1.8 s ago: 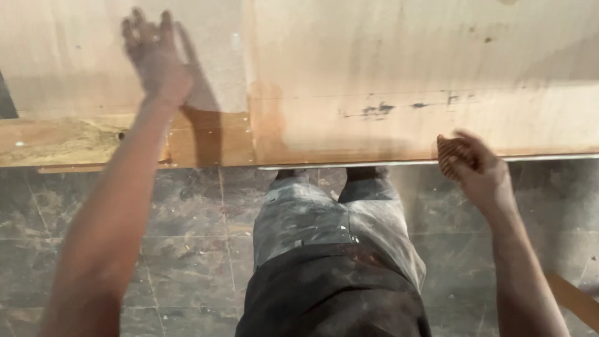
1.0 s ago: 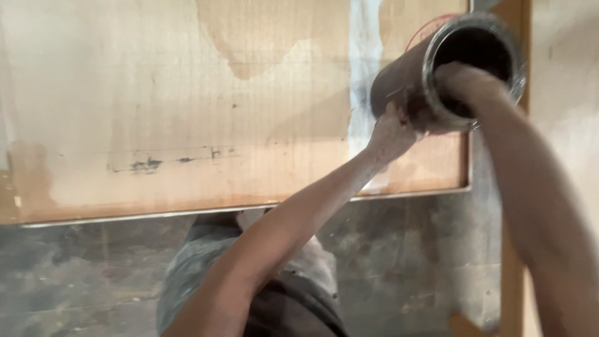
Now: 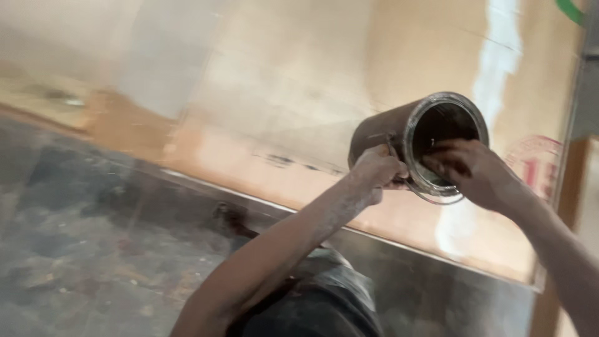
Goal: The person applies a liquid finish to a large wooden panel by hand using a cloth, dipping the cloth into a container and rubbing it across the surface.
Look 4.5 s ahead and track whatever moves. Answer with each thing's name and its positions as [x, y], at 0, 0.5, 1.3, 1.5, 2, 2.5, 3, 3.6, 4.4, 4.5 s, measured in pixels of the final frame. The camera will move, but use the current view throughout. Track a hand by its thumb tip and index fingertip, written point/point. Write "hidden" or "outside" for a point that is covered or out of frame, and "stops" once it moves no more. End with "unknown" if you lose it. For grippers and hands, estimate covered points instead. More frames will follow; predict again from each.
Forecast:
brown striped cloth wad: [440, 163] [333, 74] [279, 69] [219, 114] [230, 67] outside [223, 18] outside outside outside
dark metal can with wire handle: [419, 145] [270, 64] outside outside outside stops
left hand: [405, 169]/[407, 156] [278, 93]/[278, 85] [247, 12]/[255, 9] [251, 12]/[256, 6] [165, 5]/outside outside outside outside outside outside
right hand: [439, 167]/[429, 152] [334, 83]/[320, 86] [280, 76]/[285, 51] [230, 126]/[208, 112] [236, 81]/[219, 67] [238, 1]/outside [215, 21]/[211, 11] outside unknown

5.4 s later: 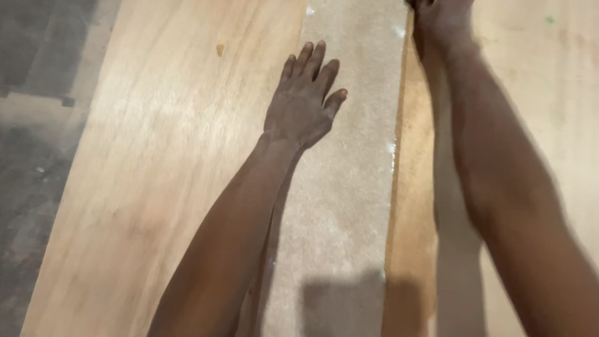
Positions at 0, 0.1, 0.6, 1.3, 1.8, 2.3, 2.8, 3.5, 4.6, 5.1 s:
brown striped cloth wad: [423, 4] [418, 8] [404, 81] [391, 220] outside outside outside outside hidden outside
dark metal can with wire handle: [554, 159] [554, 159] [554, 159] [554, 159] [554, 159] [554, 159] [554, 159] outside outside outside
left hand: [344, 90]/[334, 60] [339, 79]/[327, 50] [337, 67]/[325, 45] [330, 195]/[319, 167] outside/[306, 330] outside outside outside outside outside
right hand: outside [408, 20]/[396, 26] [390, 82]/[383, 89] [384, 237]/[378, 220] outside outside outside outside outside outside

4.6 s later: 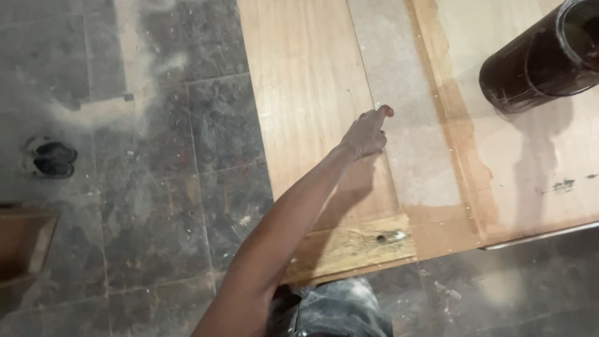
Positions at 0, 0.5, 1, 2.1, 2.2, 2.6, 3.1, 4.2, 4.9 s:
brown striped cloth wad: hidden [576, 156] [480, 36] outside outside outside outside outside outside
left hand: [378, 133]/[389, 112] [353, 156]/[362, 142] [312, 43]/[326, 31] outside outside outside outside outside outside
right hand: [549, 122]/[548, 116] [582, 145]/[577, 137] [490, 39]/[503, 21] outside outside outside outside outside outside

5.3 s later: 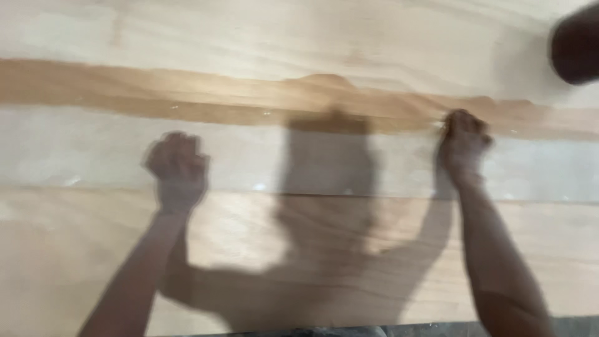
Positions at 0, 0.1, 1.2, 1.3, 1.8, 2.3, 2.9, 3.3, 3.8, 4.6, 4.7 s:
brown striped cloth wad: [461, 122] [431, 119] outside outside [356, 118] [106, 100] outside [49, 98] [446, 125] outside outside
left hand: [202, 158]/[193, 141] [274, 169]/[271, 151] [481, 194]/[493, 174] [482, 193]/[491, 172] [310, 192]/[302, 176] [24, 207]/outside [39, 211]/[15, 199] [60, 198]/[41, 186] [236, 154]/[226, 136] [431, 176]/[454, 159] [432, 174]/[456, 157]
right hand: [443, 126]/[443, 117] [420, 126]/[419, 117] outside outside [363, 136]/[345, 128] [126, 122]/[99, 117] outside [69, 122]/[32, 103] [434, 143]/[436, 116] outside outside

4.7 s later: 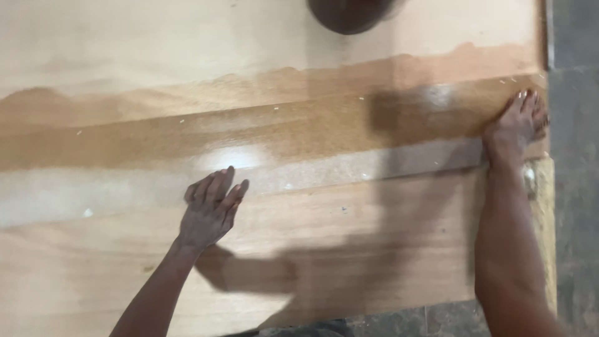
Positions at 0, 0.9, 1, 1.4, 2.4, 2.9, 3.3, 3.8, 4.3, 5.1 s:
brown striped cloth wad: [529, 106] [171, 144] [151, 152] [352, 112] hidden hidden hidden [417, 197] [462, 148] [472, 148]
left hand: [237, 200]/[237, 183] [171, 213]/[155, 198] [164, 215]/[149, 201] [213, 201]/[204, 183] [244, 173]/[240, 155] [244, 171]/[239, 152] [244, 168]/[241, 148] [249, 167]/[243, 149] [310, 202]/[309, 183] [328, 203]/[326, 183]
right hand: [506, 115]/[524, 89] [180, 167]/[147, 147] [173, 171]/[141, 159] [350, 120]/[338, 95] outside unknown

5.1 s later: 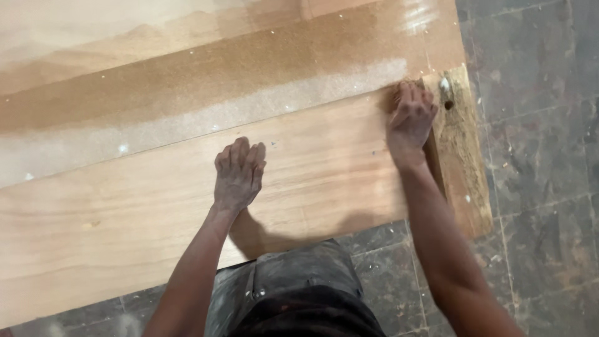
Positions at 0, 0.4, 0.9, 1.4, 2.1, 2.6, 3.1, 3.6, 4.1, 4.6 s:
brown striped cloth wad: [407, 94] [434, 208] [421, 88] [449, 203] [424, 194] [406, 73] [351, 94] [277, 113] [344, 103] [178, 133]
left hand: [261, 164]/[256, 144] [297, 156]/[298, 135] [292, 155]/[290, 134] [293, 151]/[292, 133] [297, 157]/[298, 139] [275, 165]/[274, 146] [228, 165]/[219, 146] [223, 162]/[217, 144] [180, 182]/[172, 166] [83, 197]/[71, 185]
right hand: [392, 104]/[394, 92] [433, 227]/[422, 199] [414, 115]/[413, 92] [452, 231]/[448, 210] [416, 213]/[419, 190] [403, 80]/[406, 64] [355, 114]/[339, 89] [269, 133]/[262, 108] [339, 106]/[335, 100] [181, 146]/[174, 143]

